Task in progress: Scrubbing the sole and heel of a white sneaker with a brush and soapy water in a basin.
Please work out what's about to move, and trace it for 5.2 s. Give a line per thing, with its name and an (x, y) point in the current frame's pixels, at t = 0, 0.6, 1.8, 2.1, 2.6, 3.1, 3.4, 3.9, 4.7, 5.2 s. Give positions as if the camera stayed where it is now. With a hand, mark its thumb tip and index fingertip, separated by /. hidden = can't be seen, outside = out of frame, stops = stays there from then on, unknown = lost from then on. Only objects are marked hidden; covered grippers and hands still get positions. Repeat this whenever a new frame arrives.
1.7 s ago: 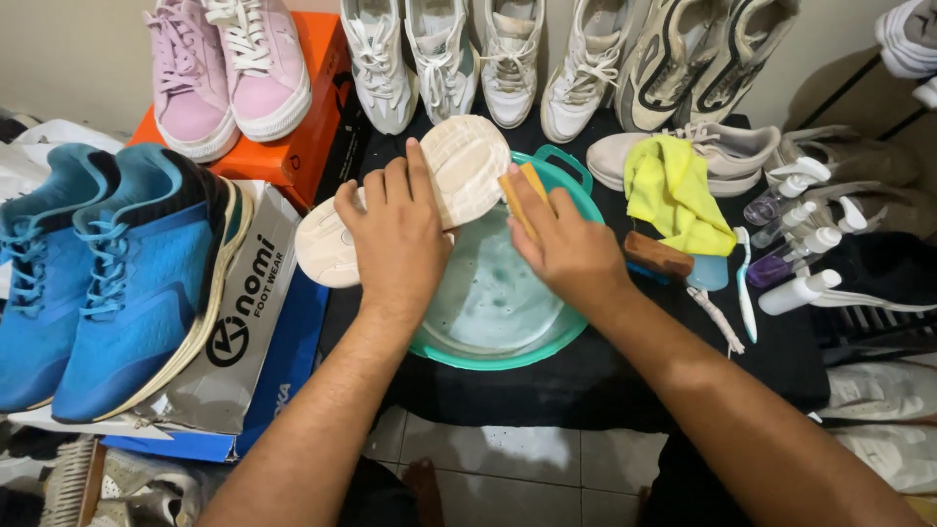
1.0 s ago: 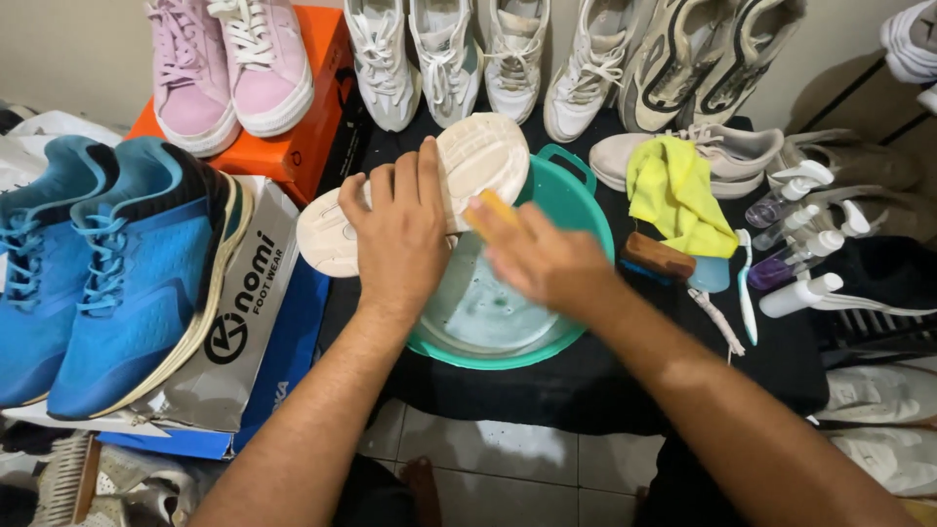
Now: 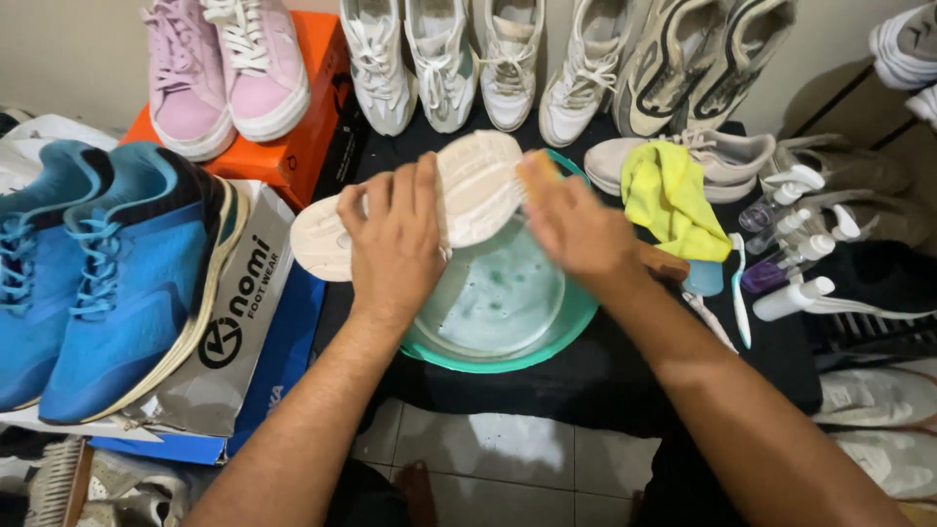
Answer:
white sneaker with cream sole: (410, 208) (419, 220) (422, 225) (419, 223) (421, 224) (428, 225) (423, 226) (398, 215) (391, 207) (404, 216)
yellow scrub brush with white bristles: (537, 180) (523, 191) (513, 197) (534, 189) (495, 201) (507, 193) (491, 201) (516, 208) (507, 215) (534, 168)
left hand: (414, 200)/(427, 157) (427, 209)/(448, 169) (433, 211)/(454, 177) (429, 213)/(452, 177) (429, 213)/(454, 177) (435, 215)/(461, 178) (431, 216)/(459, 177) (390, 217)/(417, 162) (380, 219)/(404, 152) (398, 239)/(428, 164)
right hand: (512, 209)/(525, 175) (515, 216)/(515, 173) (499, 225)/(500, 182) (529, 205)/(526, 159) (506, 218)/(499, 170) (489, 229)/(465, 202) (504, 217)/(497, 167) (504, 239)/(501, 190) (493, 243)/(499, 187) (532, 189)/(542, 133)

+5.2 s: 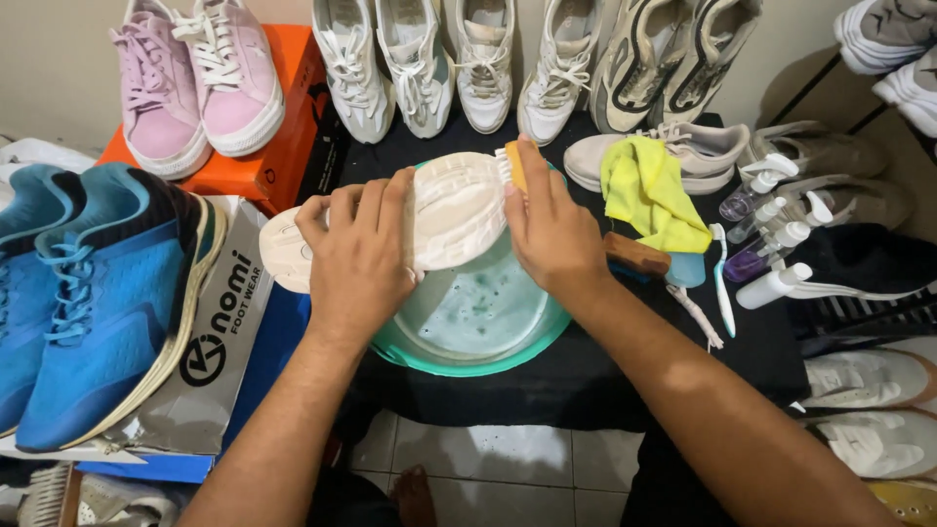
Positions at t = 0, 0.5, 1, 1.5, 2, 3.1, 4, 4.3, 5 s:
yellow scrub brush with white bristles: (514, 171) (500, 199) (448, 250) (462, 240) (499, 194) (504, 177) (449, 243) (508, 176) (489, 194)
left hand: (381, 247)/(406, 172) (387, 225)/(409, 168) (391, 222)/(404, 169) (380, 221)/(394, 167) (378, 225)/(397, 170) (380, 230)/(394, 166) (379, 232)/(395, 167) (380, 236)/(398, 168) (377, 227)/(395, 168)
right hand: (513, 193)/(520, 137) (490, 227)/(491, 174) (437, 289)/(424, 238) (451, 276)/(437, 226) (490, 229)/(488, 175) (500, 209)/(491, 153) (446, 284)/(425, 232) (501, 212)/(493, 156) (480, 233)/(474, 175)

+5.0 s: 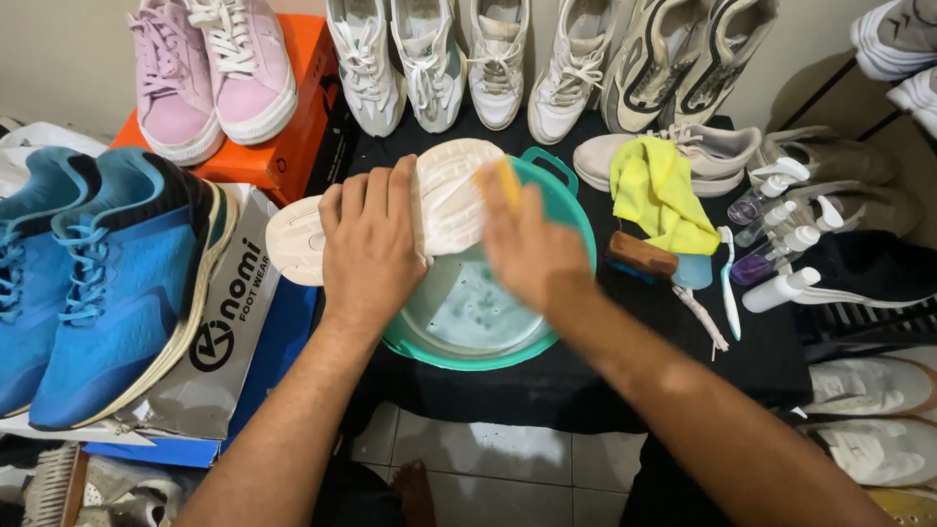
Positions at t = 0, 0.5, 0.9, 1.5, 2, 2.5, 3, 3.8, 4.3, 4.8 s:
yellow scrub brush with white bristles: (499, 189) (506, 177) (509, 173) (509, 185) (499, 189) (513, 175) (517, 162) (497, 203) (513, 183) (517, 175)
right hand: (490, 228)/(485, 170) (500, 206)/(493, 152) (505, 209)/(493, 151) (504, 215)/(493, 165) (488, 226)/(482, 170) (504, 201)/(503, 147) (506, 192)/(505, 132) (483, 237)/(480, 185) (500, 216)/(499, 159) (507, 204)/(505, 150)

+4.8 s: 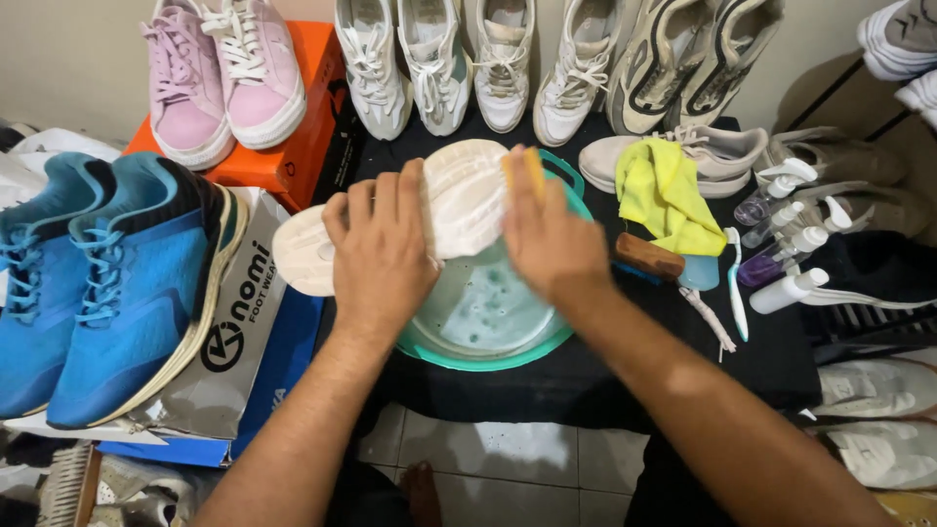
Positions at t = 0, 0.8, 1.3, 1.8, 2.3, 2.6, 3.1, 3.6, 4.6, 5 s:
white sneaker with cream sole: (395, 220) (398, 214) (404, 217) (398, 217) (397, 218) (402, 219) (408, 221) (420, 229) stops
yellow scrub brush with white bristles: (524, 179) (484, 211) (474, 218) (474, 227) (464, 244) (527, 164) (531, 167) (526, 164) (534, 175) (535, 177)
left hand: (397, 227)/(412, 163) (395, 228)/(411, 161) (404, 223)/(416, 165) (394, 229)/(411, 166) (395, 235)/(410, 165) (412, 250)/(424, 167) (411, 233)/(439, 169) (432, 224)/(456, 176) (431, 215)/(447, 177) (431, 216)/(448, 180)
right hand: (514, 208)/(513, 154) (483, 247)/(467, 200) (478, 247)/(463, 196) (469, 266)/(450, 214) (459, 281)/(437, 230) (522, 192)/(520, 136) (521, 197)/(523, 140) (516, 191)/(515, 136) (523, 199)/(521, 149) (525, 205)/(523, 155)

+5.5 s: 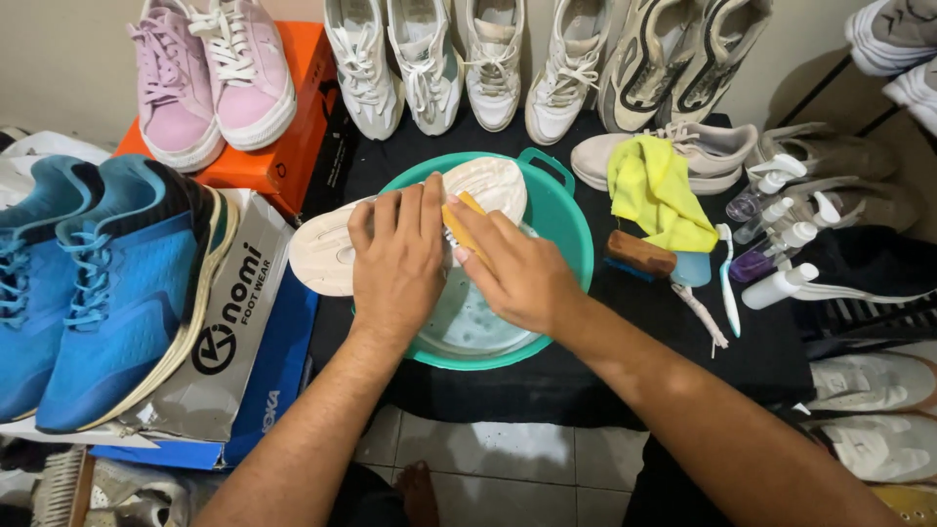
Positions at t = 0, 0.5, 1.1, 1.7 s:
white sneaker with cream sole: (408, 225) (410, 205) (413, 196) (398, 192)
yellow scrub brush with white bristles: (464, 221) (570, 195) (546, 221) (624, 202)
left hand: (421, 213)/(435, 176) (391, 211)/(417, 154) (388, 191)/(410, 147) (370, 223)/(404, 143)
right hand: (458, 254)/(442, 204) (572, 199)/(570, 171) (536, 227)/(538, 193) (626, 194)/(611, 195)

